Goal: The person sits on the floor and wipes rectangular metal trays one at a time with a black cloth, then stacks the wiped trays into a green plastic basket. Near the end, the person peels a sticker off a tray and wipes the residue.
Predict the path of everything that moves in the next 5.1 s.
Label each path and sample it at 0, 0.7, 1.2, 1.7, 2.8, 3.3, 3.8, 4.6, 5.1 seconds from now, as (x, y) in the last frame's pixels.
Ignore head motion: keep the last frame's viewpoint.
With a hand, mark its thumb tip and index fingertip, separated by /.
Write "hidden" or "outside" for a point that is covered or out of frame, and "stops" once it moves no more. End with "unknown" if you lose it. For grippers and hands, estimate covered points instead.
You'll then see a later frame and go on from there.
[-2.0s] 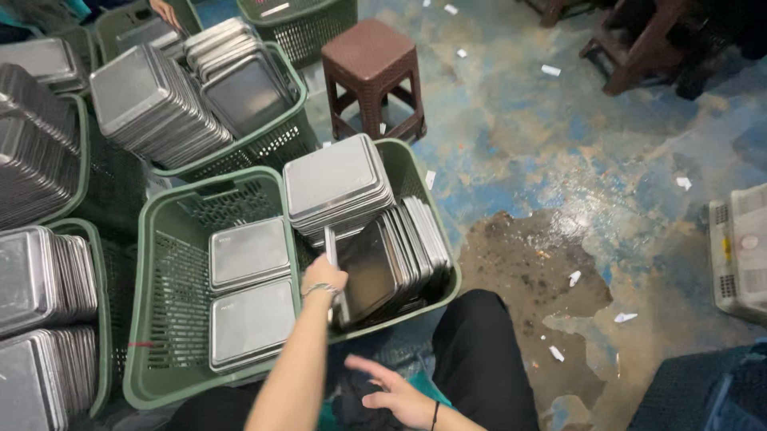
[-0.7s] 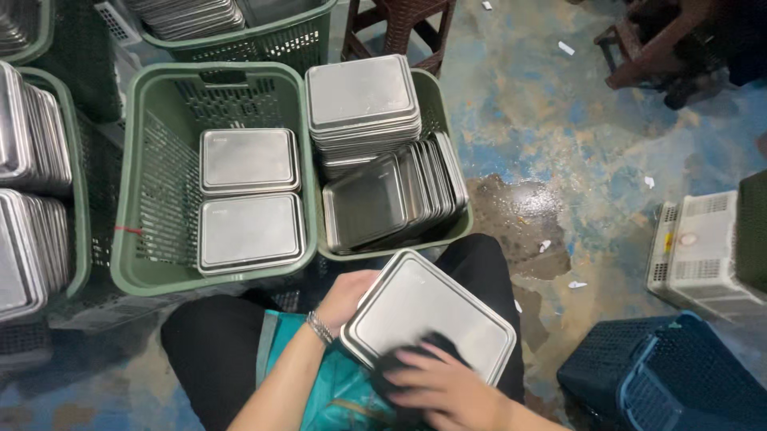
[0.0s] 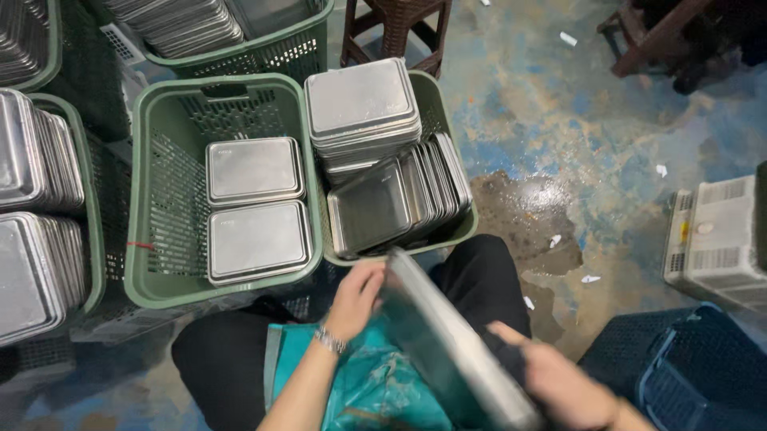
black cloth: (513, 365) (398, 375) (423, 296) (424, 326) (389, 303) (452, 327) (359, 371) (395, 321) (459, 291)
rectangular metal tray: (455, 347) (411, 352) (424, 356) (401, 308) (426, 346) (419, 353) (241, 183) (257, 239) (257, 239)
rectangular metal tray: (372, 210) (372, 210) (372, 210) (372, 210) (372, 210) (372, 210) (372, 210) (364, 197) (460, 173)
left hand: (376, 275)/(389, 269) (354, 268)/(387, 268) (366, 262)/(401, 264) (348, 263)/(385, 267) (361, 259)/(399, 262) (365, 281)/(382, 272) (225, 241)/(214, 218) (391, 198)/(369, 178) (447, 196)/(463, 181)
right hand: (508, 383)/(489, 358) (417, 376)/(405, 362) (416, 308)/(408, 285) (371, 339)/(367, 322) (398, 323)/(380, 298) (445, 347)/(433, 338) (369, 383)/(351, 371) (400, 314)/(386, 298) (489, 280)/(466, 260)

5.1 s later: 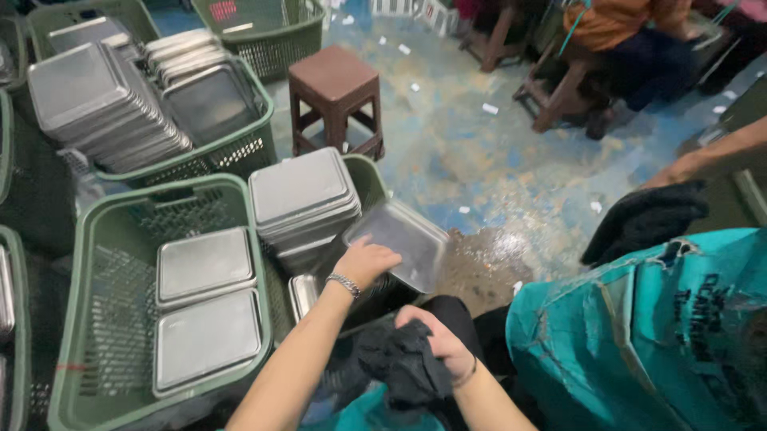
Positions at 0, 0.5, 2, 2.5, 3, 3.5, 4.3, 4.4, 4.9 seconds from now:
black cloth: (401, 363) (493, 314) (367, 372) (388, 405) (507, 429) (307, 403) (403, 384) (351, 366) hidden
rectangular metal tray: (398, 243) (384, 313) (383, 380) (385, 407) (399, 408) (385, 417) (392, 427) (389, 424) (378, 383)
left hand: (387, 266)/(398, 251) (339, 310)/(335, 286) (332, 351)/(348, 346) (334, 353)/(350, 340) (318, 360)/(330, 345) (312, 326)/(348, 334) (327, 342)/(359, 341) (319, 340)/(356, 340) (321, 345)/(347, 340)
right hand: (427, 346)/(406, 329) (525, 303)/(496, 277) (354, 400)/(347, 366) outside/(359, 406) (470, 403)/(449, 391) outside (403, 408)/(394, 387) (364, 386)/(363, 357) outside/(312, 429)

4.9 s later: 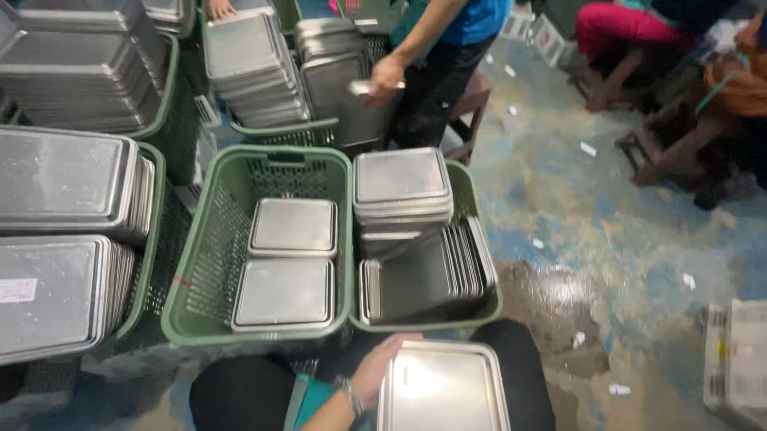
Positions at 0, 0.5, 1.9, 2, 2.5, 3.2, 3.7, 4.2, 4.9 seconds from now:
black cloth: hidden hidden (379, 402) (375, 404) (402, 419) (566, 430) (480, 413) outside outside
rectangular metal tray: (441, 389) (431, 393) (292, 293) stops
rectangular metal tray: (411, 278) (411, 278) (408, 271) (399, 279) (474, 239) (446, 405) (440, 418) (461, 418) (407, 423)
left hand: (396, 335)/(420, 338) (391, 375)/(394, 366) (445, 273)/(432, 272) (439, 278)/(421, 268) (455, 287)/(471, 278) (399, 345)/(408, 339) (403, 353)/(417, 345) (404, 340)/(418, 335) (365, 336)/(404, 339)
right hand: outside/(378, 411) outside (375, 410)/(360, 392) (375, 413)/(358, 394) (424, 428)/(403, 397) outside/(574, 415) outside/(449, 390) outside/(509, 427) outside

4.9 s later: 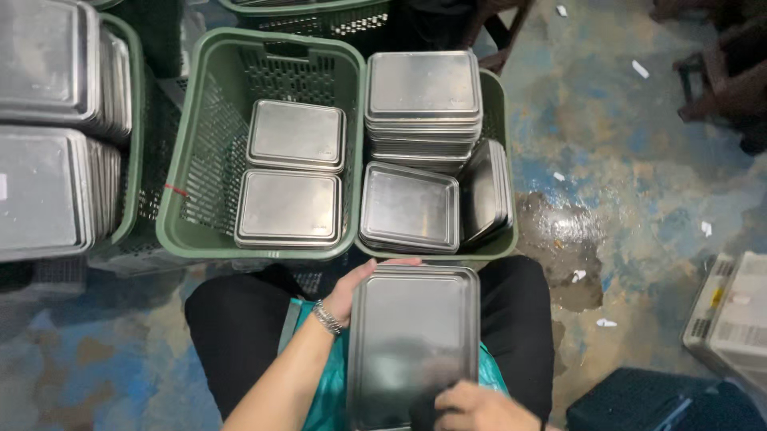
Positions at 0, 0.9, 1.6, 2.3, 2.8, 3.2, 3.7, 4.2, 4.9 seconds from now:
black cloth: (434, 409) (389, 375) (378, 357) (378, 334) (382, 329) (378, 327) (401, 321) (589, 390) (483, 384)
rectangular metal tray: (413, 345) (420, 353) (286, 188) (288, 208) stops
rectangular metal tray: (410, 207) (410, 207) (410, 207) (410, 207) (416, 204) (435, 191) (495, 158) (463, 234) (445, 340)
left hand: (375, 259)/(416, 264) (385, 257)/(420, 268) (262, 251)/(266, 215) (383, 208)/(380, 189) (394, 195)/(380, 167) (397, 177)/(415, 176) (465, 204)/(479, 197) (422, 232)/(414, 207) (414, 278)/(429, 269)
right hand: (453, 373)/(433, 359) (403, 374)/(382, 363) (387, 378)/(378, 363) (382, 342)/(376, 329) (378, 340)/(373, 324) (378, 332)/(375, 316) (407, 328)/(403, 310) (617, 396)/(599, 347) (452, 407)/(433, 369)

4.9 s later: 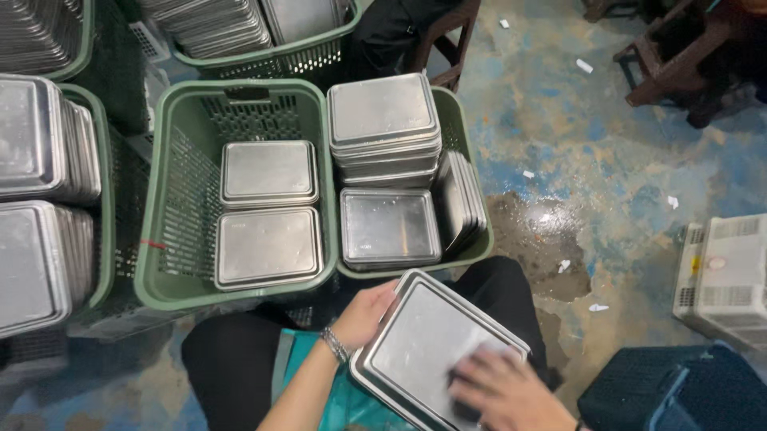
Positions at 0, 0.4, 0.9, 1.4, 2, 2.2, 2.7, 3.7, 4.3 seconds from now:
black cloth: (477, 385) (506, 365) (392, 375) (418, 410) (425, 327) (436, 384) (426, 423) (333, 375) (362, 366)
rectangular metal tray: (437, 350) (452, 360) (417, 333) (408, 362) (428, 367) (420, 365) (419, 367) (267, 241) (267, 241)
rectangular metal tray: (389, 226) (389, 226) (389, 226) (389, 226) (389, 226) (389, 226) (389, 226) (389, 226) (415, 205)
left hand: (398, 293)/(412, 282) (409, 300)/(420, 284) (371, 251)/(409, 256) (360, 287)/(382, 281) (362, 280)/(392, 278) (354, 279)/(387, 279) (385, 302)/(393, 302) (344, 218)/(340, 206) (368, 216)/(354, 193)
right hand: (452, 414)/(427, 379) (468, 285)/(468, 291) (423, 420)/(407, 403) (427, 373)/(418, 359) (411, 316)/(399, 294) (391, 403)/(374, 395) outside/(423, 426) (372, 386)/(367, 388) (367, 386)/(352, 370)

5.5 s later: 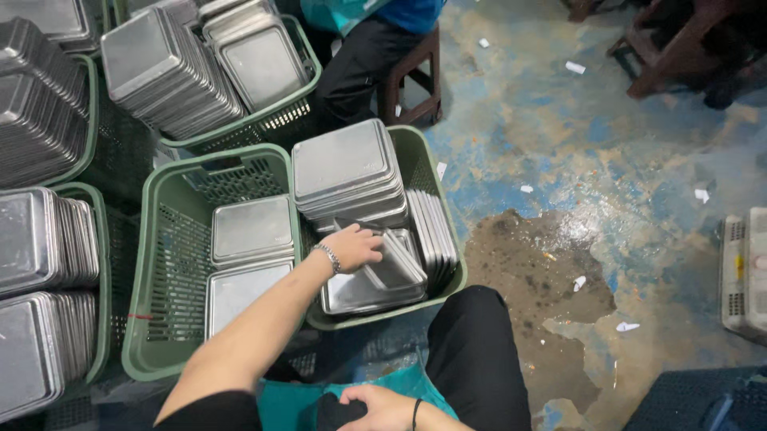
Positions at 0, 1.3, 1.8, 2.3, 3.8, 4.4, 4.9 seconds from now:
black cloth: (340, 412) (434, 414) outside outside (376, 362) outside outside
rectangular metal tray: (381, 257) (414, 404) (414, 403) (427, 415) (399, 422) (402, 424) (243, 331)
left hand: (366, 258)/(378, 257) (375, 335)/(388, 331) (372, 340)/(390, 328) (348, 347)/(363, 329) (337, 328)/(376, 329) (349, 342)/(374, 336) (212, 358)/(211, 362)
right hand: outside/(345, 414) (492, 421)/(486, 364) outside/(402, 421) (493, 388)/(480, 391) (382, 376)/(377, 356) outside outside

